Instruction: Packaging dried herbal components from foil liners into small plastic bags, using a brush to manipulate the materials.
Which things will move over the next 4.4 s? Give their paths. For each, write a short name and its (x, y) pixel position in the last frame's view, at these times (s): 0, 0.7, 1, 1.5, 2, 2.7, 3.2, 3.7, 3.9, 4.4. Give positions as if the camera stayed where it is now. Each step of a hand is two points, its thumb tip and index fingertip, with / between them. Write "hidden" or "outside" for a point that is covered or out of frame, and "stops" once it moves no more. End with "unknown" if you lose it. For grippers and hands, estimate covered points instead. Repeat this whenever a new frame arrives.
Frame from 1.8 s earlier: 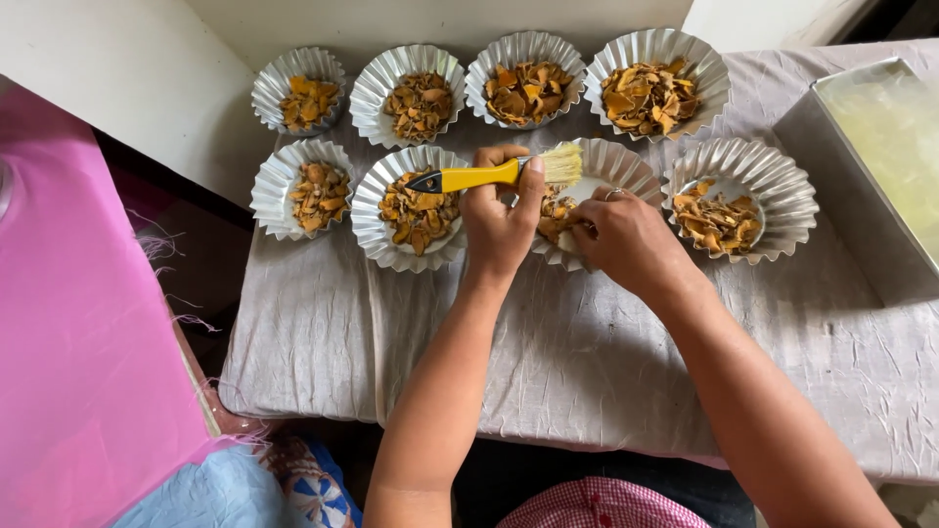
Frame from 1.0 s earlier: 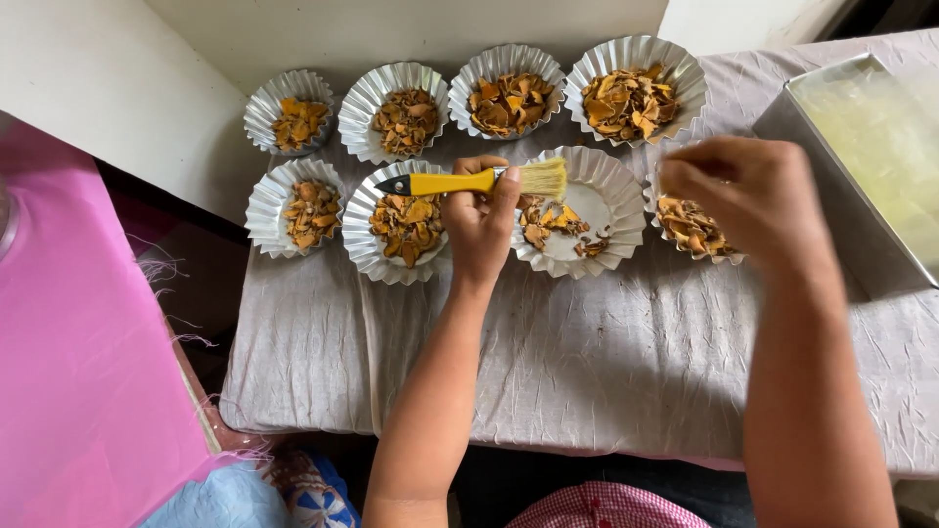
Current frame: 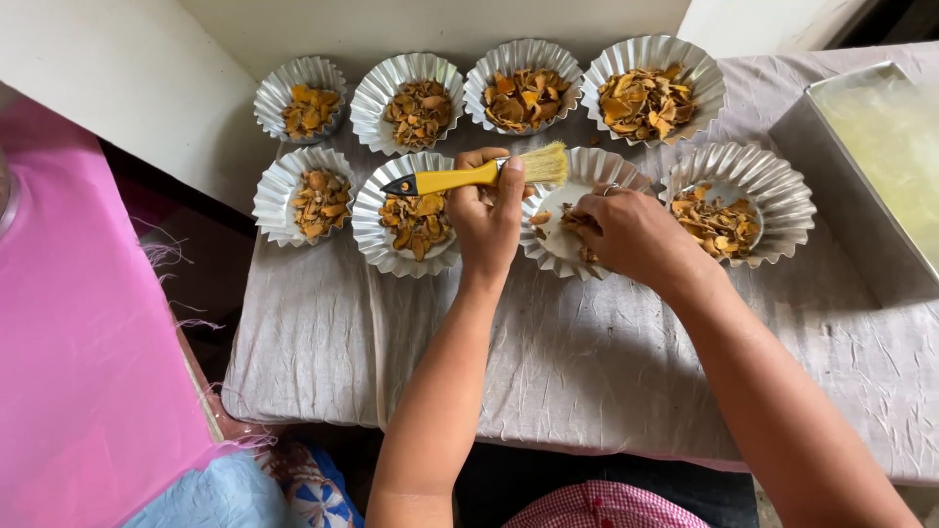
yellow-handled brush: (475, 175) (501, 186) (506, 186) (520, 185) (569, 206) (503, 175) (500, 174) (503, 178) (495, 176) (577, 213)
left hand: (514, 163)/(506, 158) (542, 177)/(532, 170) (551, 179)/(540, 171) (555, 182)/(545, 174) (600, 221)/(596, 208) (534, 175)/(527, 169) (530, 173)/(524, 170) (544, 172)/(541, 170) (535, 169)/(532, 167) (607, 218)/(603, 210)
right hand: (581, 234)/(581, 222) (610, 186)/(602, 172) (617, 186)/(609, 170) (719, 201)/(722, 183) (656, 194)/(638, 177) (572, 250)/(581, 212) (568, 228)/(575, 218) (604, 180)/(602, 168) (619, 178)/(618, 164) (731, 199)/(733, 198)

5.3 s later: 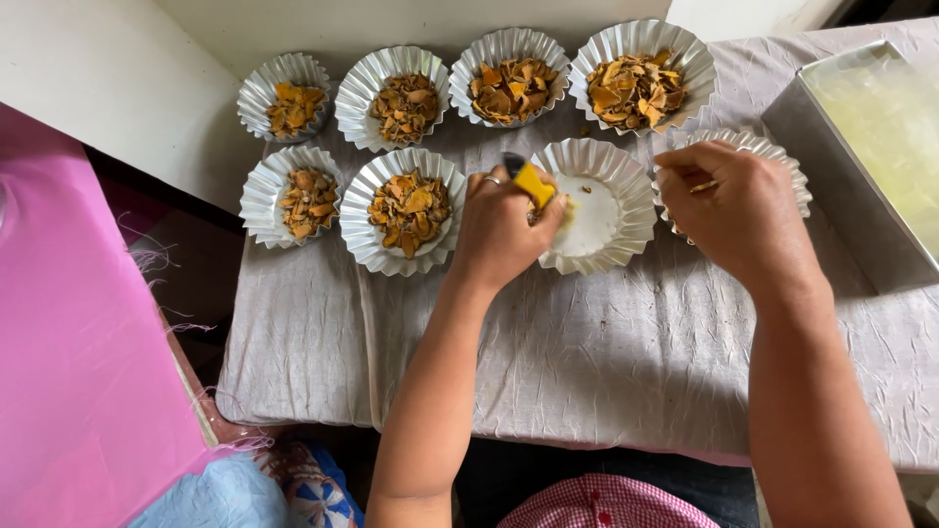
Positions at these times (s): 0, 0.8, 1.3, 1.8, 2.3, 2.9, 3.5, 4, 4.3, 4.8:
yellow-handled brush: (538, 189) (478, 167) (476, 172) (490, 168) (522, 176) (482, 165) (472, 165) (474, 164) (482, 166) (483, 166)
left hand: (561, 202)/(549, 206) (509, 157)/(504, 159) (521, 159)/(519, 154) (528, 165)/(524, 165) (552, 183)/(542, 187) (515, 160)/(513, 165) (504, 157)/(504, 164) (508, 158)/(506, 162) (519, 158)/(516, 163) (524, 159)/(524, 163)
right hand: (667, 175)/(654, 165) (537, 231)/(538, 208) (590, 179)/(585, 155) (707, 175)/(706, 150) (672, 176)/(662, 158) (553, 230)/(567, 202) (548, 227)/(541, 207) (560, 210)/(558, 197) (583, 167)/(583, 160) (594, 161)/(591, 153)

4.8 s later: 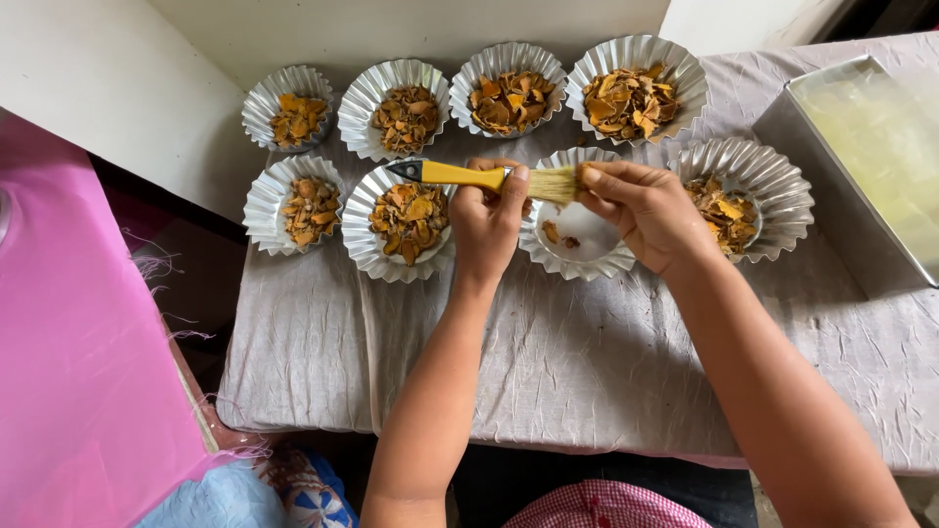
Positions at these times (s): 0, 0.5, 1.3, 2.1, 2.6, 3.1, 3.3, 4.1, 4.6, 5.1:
yellow-handled brush: (481, 177) (495, 181) (493, 179) (490, 177) (490, 184) (489, 181) (504, 182) (492, 177) stops
left hand: (521, 171)/(521, 174) (534, 176)/(527, 179) (525, 173)/(520, 174) (520, 173)/(515, 176) (526, 173)/(525, 174) (530, 175)/(526, 175) (541, 177)/(533, 176) (529, 171)/(520, 168) stops
right hand: (589, 173)/(586, 165) (714, 191)/(713, 179) (570, 232)/(559, 218) (551, 235)/(549, 229) (586, 193)/(588, 183) (698, 182)/(693, 170) (743, 185)/(734, 174) (588, 208)/(593, 205) (592, 232)/(591, 237) (585, 233)/(604, 238)

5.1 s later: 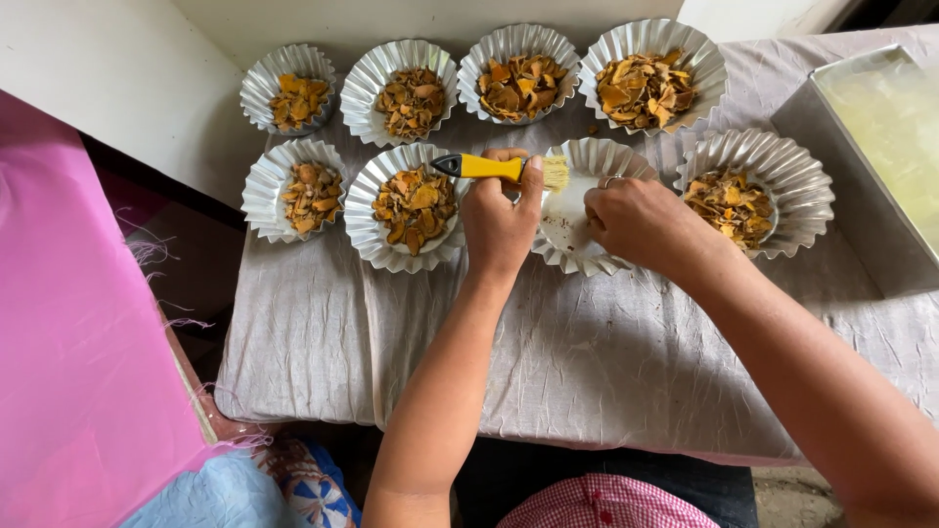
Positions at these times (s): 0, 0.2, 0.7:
right hand: (592, 228)/(611, 234) (591, 221)/(606, 219) (706, 187)/(708, 179)

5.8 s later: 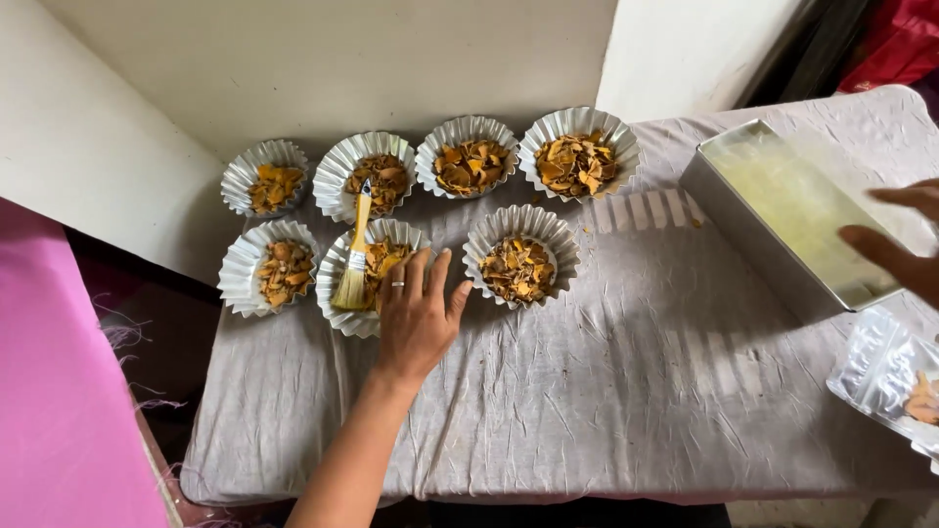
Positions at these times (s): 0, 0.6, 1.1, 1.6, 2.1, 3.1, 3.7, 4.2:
small clear plastic bag: hidden hidden (648, 248) (604, 236) (598, 256) (582, 275) (600, 250) (597, 251)
left hand: (472, 286)/(445, 250) (469, 280)/(451, 253) (586, 258)/(577, 209) (592, 271)/(588, 242) (583, 292)/(594, 246) (566, 280)/(585, 261) (553, 317)/(551, 306) (548, 312)/(543, 266)

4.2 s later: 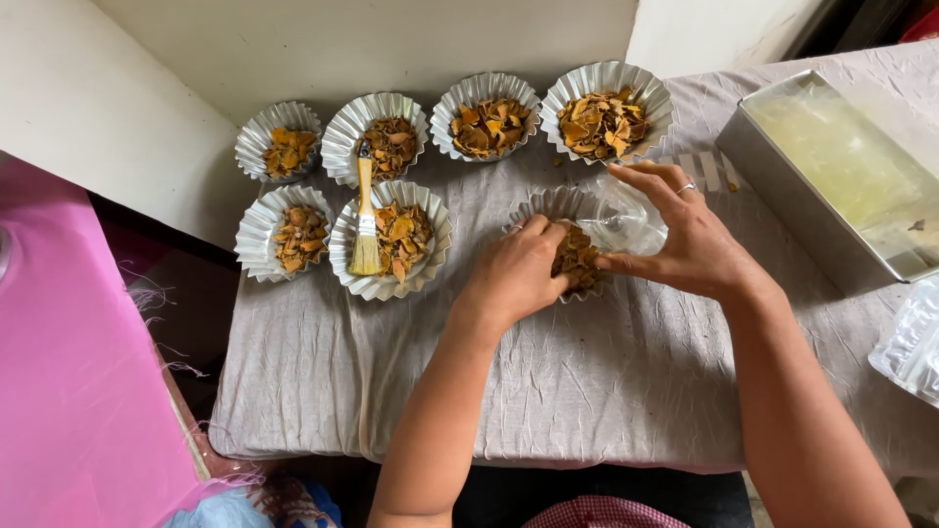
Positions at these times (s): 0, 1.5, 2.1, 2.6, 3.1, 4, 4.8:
small clear plastic bag: (624, 220) (616, 224) (634, 207) (625, 219) (621, 217) (623, 221) (678, 197)
handful of dried herb pieces: hidden hidden hidden (572, 245) (568, 205) (586, 217) hidden
left hand: (569, 284)/(564, 236) (601, 222)/(580, 180) (553, 215)/(564, 187) (550, 254)/(561, 235) (580, 225)/(575, 183) (603, 222)/(600, 203) (556, 230)/(562, 192)
right hand: (599, 273)/(608, 168) (582, 279)/(599, 169) (599, 262)/(626, 155) (602, 269)/(618, 171) (604, 271)/(619, 169) (596, 276)/(618, 165) (649, 250)/(684, 141)

